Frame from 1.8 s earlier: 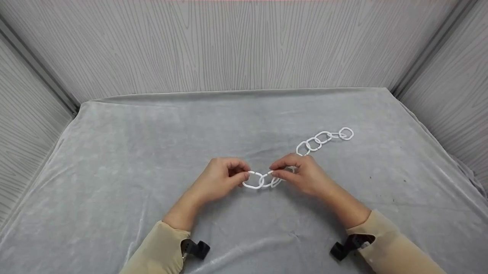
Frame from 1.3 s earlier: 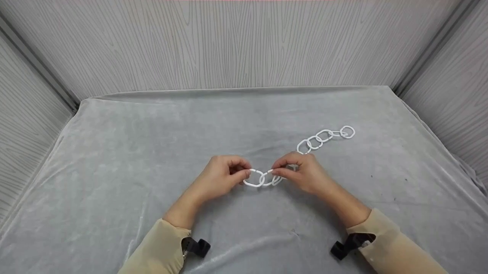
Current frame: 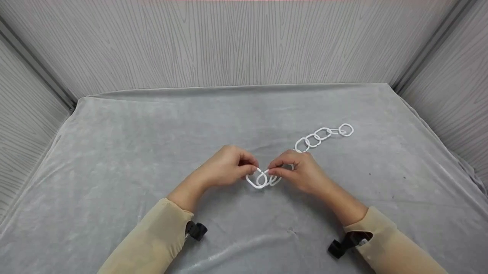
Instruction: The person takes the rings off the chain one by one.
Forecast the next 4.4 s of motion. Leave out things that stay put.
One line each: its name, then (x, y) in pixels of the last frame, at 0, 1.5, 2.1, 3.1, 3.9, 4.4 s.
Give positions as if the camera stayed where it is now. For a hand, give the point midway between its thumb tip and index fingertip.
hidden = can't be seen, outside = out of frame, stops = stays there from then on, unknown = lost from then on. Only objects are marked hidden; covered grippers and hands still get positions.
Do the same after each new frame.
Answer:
white plastic ring: (256, 178) (257, 175) (235, 151) (220, 143) stops
left hand: (254, 167) (255, 162) (230, 140) (214, 135) (212, 134) (212, 131)

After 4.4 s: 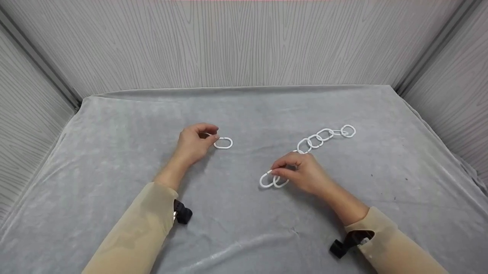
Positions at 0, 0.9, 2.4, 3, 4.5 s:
left hand: (215, 130) (248, 147) (262, 172) (261, 170) (259, 168)

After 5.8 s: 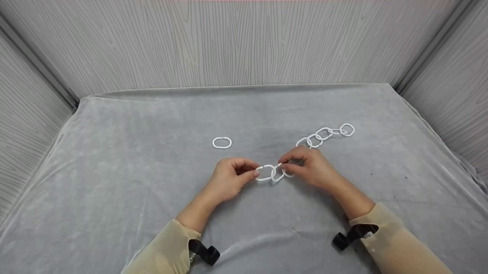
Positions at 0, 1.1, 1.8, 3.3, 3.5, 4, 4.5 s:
white plastic ring: (265, 173) (261, 169) (262, 174) (266, 176) (266, 176) (265, 176) (257, 168)
left hand: (257, 167) (255, 159) (262, 162) (265, 163) (265, 163) (264, 164) (253, 155)

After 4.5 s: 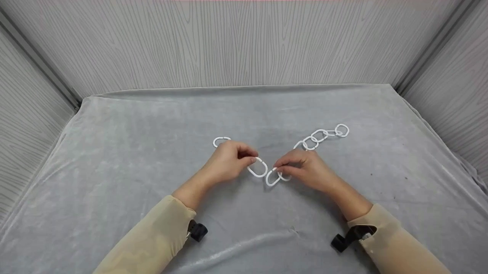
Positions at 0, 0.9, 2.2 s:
white plastic ring: (257, 167) (210, 141) (200, 143)
left hand: (253, 155) (202, 132) (189, 135)

